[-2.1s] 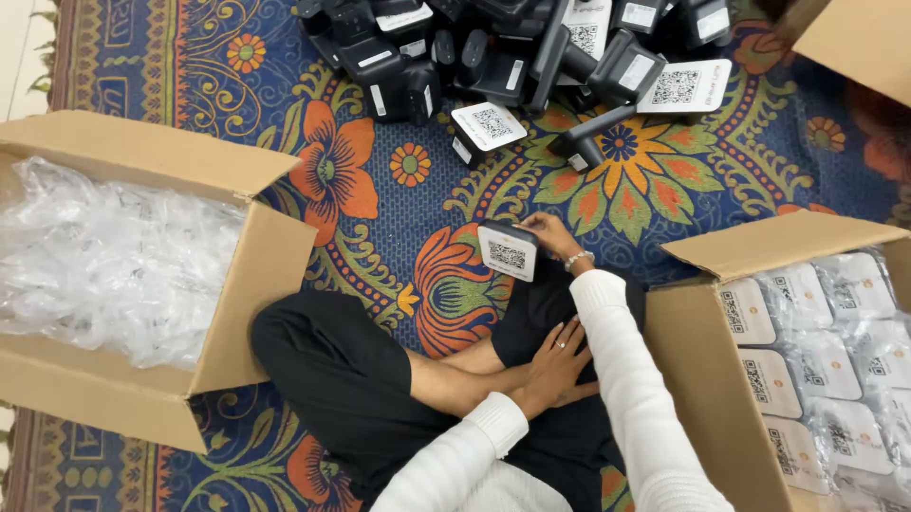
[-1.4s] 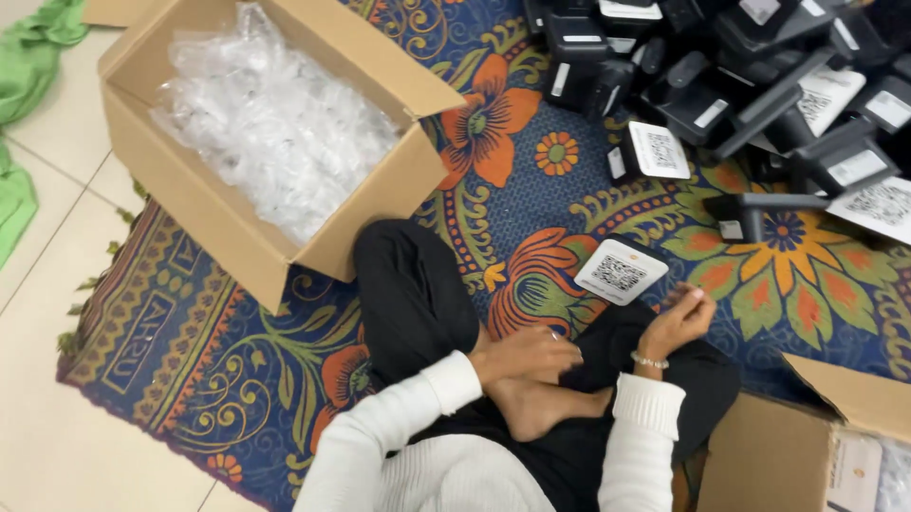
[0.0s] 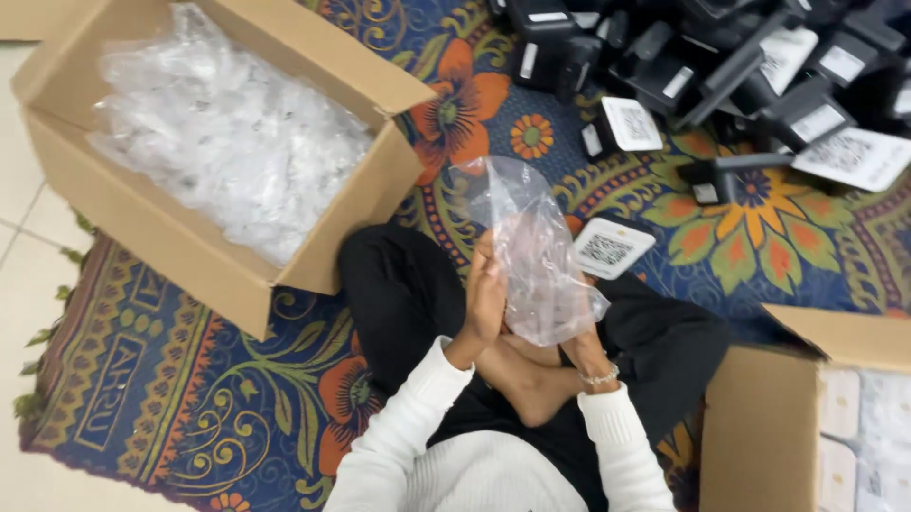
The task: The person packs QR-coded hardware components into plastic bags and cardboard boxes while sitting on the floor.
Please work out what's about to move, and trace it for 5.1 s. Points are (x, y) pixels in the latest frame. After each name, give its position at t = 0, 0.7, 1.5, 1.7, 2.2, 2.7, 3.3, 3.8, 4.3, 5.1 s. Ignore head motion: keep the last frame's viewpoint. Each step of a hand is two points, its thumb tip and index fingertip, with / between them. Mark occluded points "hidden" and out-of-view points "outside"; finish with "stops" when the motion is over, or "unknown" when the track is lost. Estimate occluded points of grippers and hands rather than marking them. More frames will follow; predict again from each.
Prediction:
clear plastic bag: (530, 253) (550, 313) (578, 323) (599, 398) (598, 427) (568, 421) (630, 412) (662, 372) (622, 293) (623, 266)
left hand: (496, 262)/(505, 234) (531, 286)/(535, 286) (542, 312)/(544, 295) (618, 406)/(610, 374) (637, 479)/(659, 423) (629, 453)/(668, 446) (642, 455)/(681, 355) (636, 459)/(648, 354) (624, 339)/(621, 311) (622, 323)/(609, 307)
right hand: (554, 305)/(559, 273) (593, 324)/(617, 282) (638, 343)/(671, 335) (645, 369)/(678, 375) (687, 418)/(735, 428) (722, 459)/(721, 441) (778, 419)/(773, 416) (752, 281)/(753, 282) (709, 257)/(718, 263) (717, 240)/(721, 249)

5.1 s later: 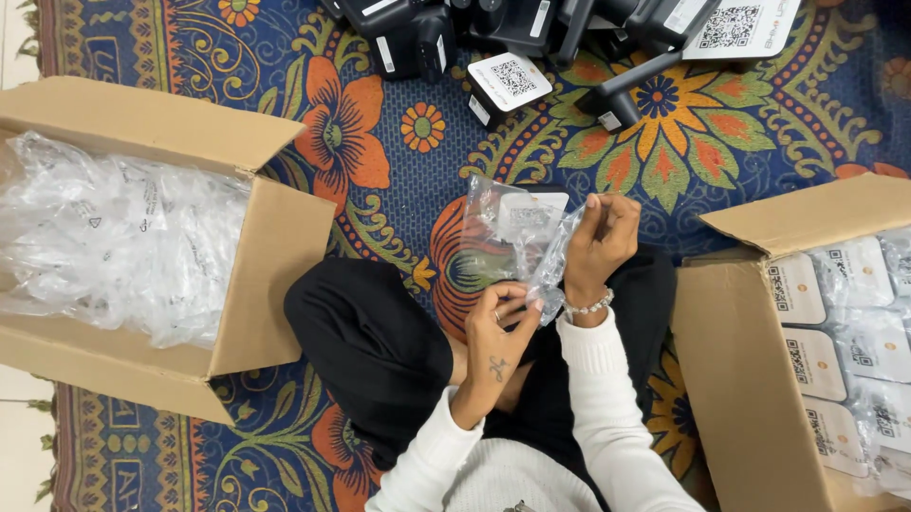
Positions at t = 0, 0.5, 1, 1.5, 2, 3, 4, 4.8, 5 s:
clear plastic bag: (518, 249) (510, 245) (514, 239) (524, 255) (537, 258) (513, 249) (461, 239) (511, 248) (517, 262)
left hand: (537, 305)/(522, 292) (536, 304)/(524, 297) (506, 301)/(505, 293) (492, 301)/(485, 295) (508, 322)/(497, 305) (557, 263)/(551, 254) (389, 195)/(401, 196) (413, 205)/(413, 208) (403, 220)/(393, 222)
right hand: (594, 194)/(601, 201) (594, 192)/(601, 198) (589, 195)/(597, 201) (606, 223)/(616, 228) (621, 222)/(630, 227) (573, 250)/(588, 253) (522, 245)/(527, 220) (624, 222)/(631, 222) (644, 224)/(672, 220)

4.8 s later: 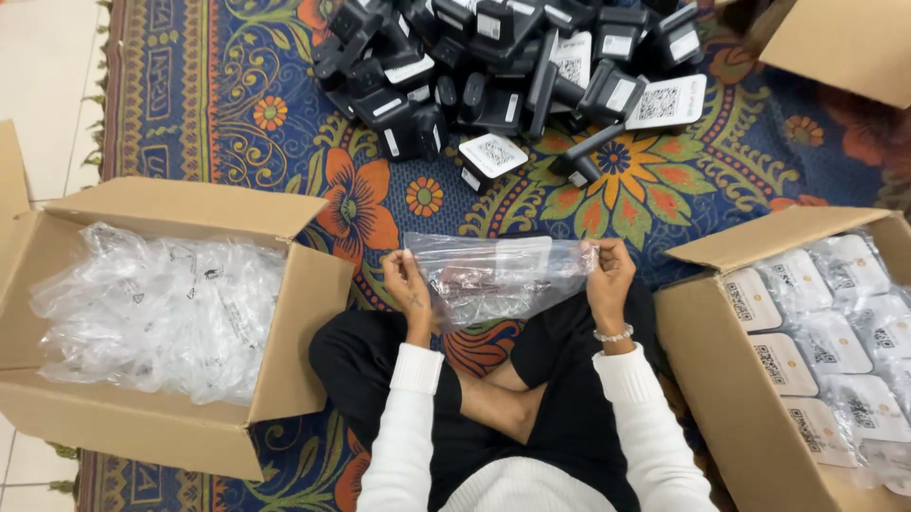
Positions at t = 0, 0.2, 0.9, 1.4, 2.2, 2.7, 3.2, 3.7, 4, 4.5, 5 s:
clear plastic bag: (495, 277) (500, 284) (496, 285) (490, 249) (492, 262) (472, 278) (454, 268) (467, 246) (440, 235) (421, 247) (417, 253)
left hand: (407, 250)/(408, 253) (400, 258)/(392, 261) (449, 268)/(425, 228) (437, 217)/(413, 183) (435, 237)/(416, 211) (423, 243)/(408, 219) (405, 243)/(388, 216) (433, 244)/(406, 222) (513, 266)/(483, 236) (467, 252)/(464, 247) (455, 248)/(440, 241)
right hand: (586, 244)/(591, 243) (600, 241)/(621, 235) (555, 267)/(547, 264) (577, 269)/(593, 198) (584, 265)/(597, 223) (526, 299)/(520, 293) (510, 304)/(502, 275) (502, 286)/(530, 221) (502, 257)/(505, 219) (464, 270)/(483, 219) (463, 279)/(476, 230)

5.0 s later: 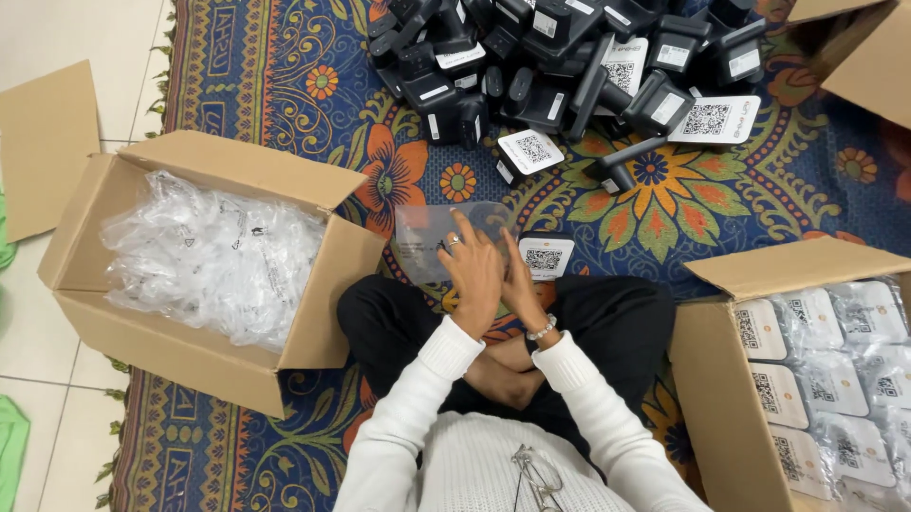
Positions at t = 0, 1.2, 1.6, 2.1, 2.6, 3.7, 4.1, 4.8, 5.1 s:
black stand with white QR code face: (544, 257) (592, 272) (568, 287) (570, 268) (527, 273) (523, 274) (523, 273) (525, 267) (525, 286)
clear plastic bag: (444, 242) (444, 227) (442, 229) (471, 237) (504, 254) (520, 280) (519, 282) (524, 274) (526, 291)
left hand: (482, 243)/(469, 234) (489, 252)/(480, 219) (504, 266)/(507, 225) (518, 283)/(523, 230) (559, 314)/(569, 277) (544, 315)/(550, 304) (504, 292)/(502, 285) (478, 289)/(473, 291) (491, 296)/(488, 293)
right hand: (485, 272)/(505, 227) (627, 259)/(608, 254) (597, 257)/(577, 257) (598, 263)/(584, 255) (566, 307)/(574, 289) (529, 297)/(527, 286) (546, 316)/(557, 278) (573, 291)/(575, 277) (566, 302)/(569, 294)

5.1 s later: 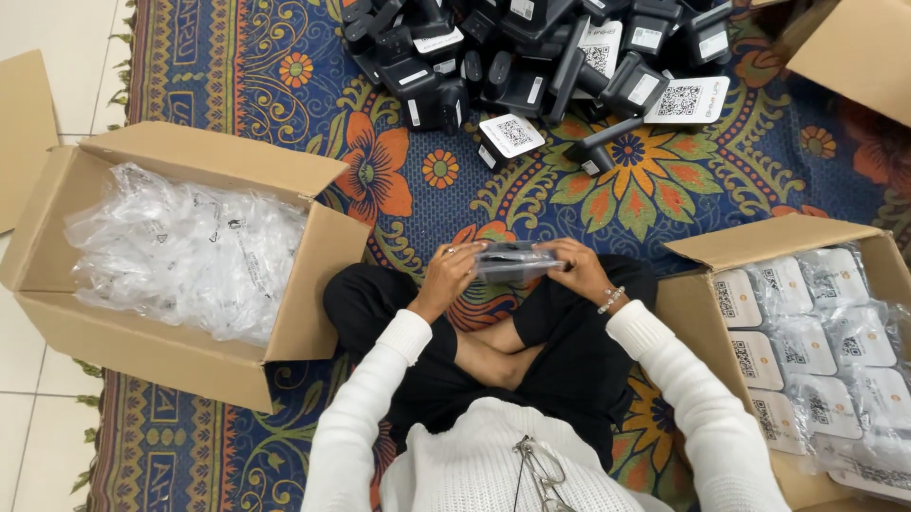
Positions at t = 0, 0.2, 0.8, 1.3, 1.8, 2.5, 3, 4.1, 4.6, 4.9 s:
black stand with white QR code face: (507, 259) (500, 261) (497, 271) (494, 260) (510, 272) (875, 466) (867, 480) (875, 490) (875, 490) hidden
clear plastic bag: (508, 262) (502, 259) (497, 275) (494, 263) (510, 270) (881, 466) (865, 478) (878, 492) (878, 492) hidden
left hand: (474, 268)/(471, 265) (470, 263)/(471, 254) (476, 279)/(499, 251) (489, 282)/(481, 260) (506, 299)/(483, 272) (678, 429)/(708, 392) (630, 414)/(652, 401) (617, 395)/(635, 390) (567, 363)/(587, 319) (558, 368)/(569, 323)
right hand: (548, 270)/(551, 261) (540, 263)/(553, 259) (537, 280)/(515, 251) (520, 281)/(515, 251) (529, 284)/(553, 269) (891, 488)/outside (870, 484)/(905, 476) (844, 369)/(891, 350) (657, 198)/(677, 176) (699, 124)/(724, 105)

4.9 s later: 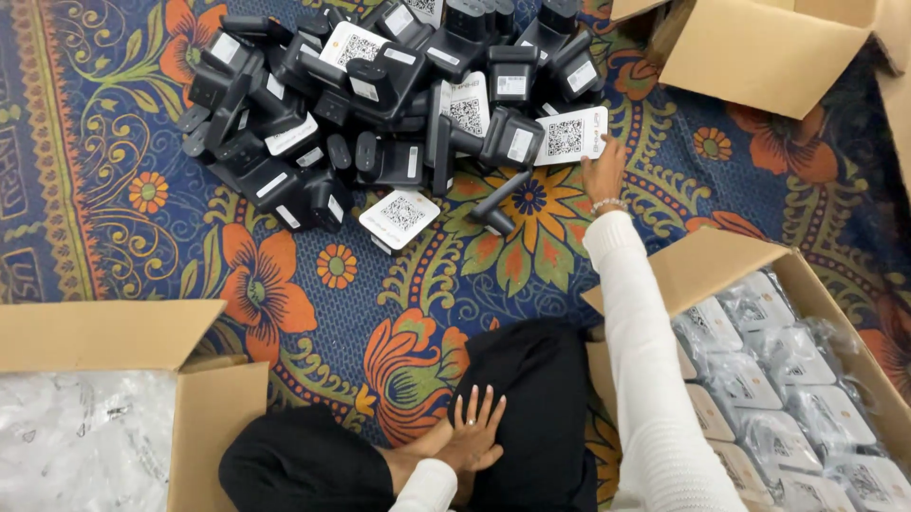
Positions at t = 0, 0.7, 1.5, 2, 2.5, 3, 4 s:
black stand with white QR code face: (569, 137) (560, 173) (439, 318) (421, 356) stops
clear plastic bag: hidden hidden hidden hidden (100, 421) (275, 430) (413, 476)
left hand: (500, 451)/(501, 398) (508, 421)/(500, 390) (454, 478)/(460, 445) (189, 455)/(150, 454) (143, 446)/(136, 438) (281, 401)/(287, 387) (459, 456)/(465, 444)
right hand: (582, 157)/(602, 134) (569, 190)/(579, 146) (416, 324)/(475, 287) (408, 407)/(438, 366) (410, 428)/(412, 399) (357, 494)/(358, 430) (505, 444)/(506, 407)

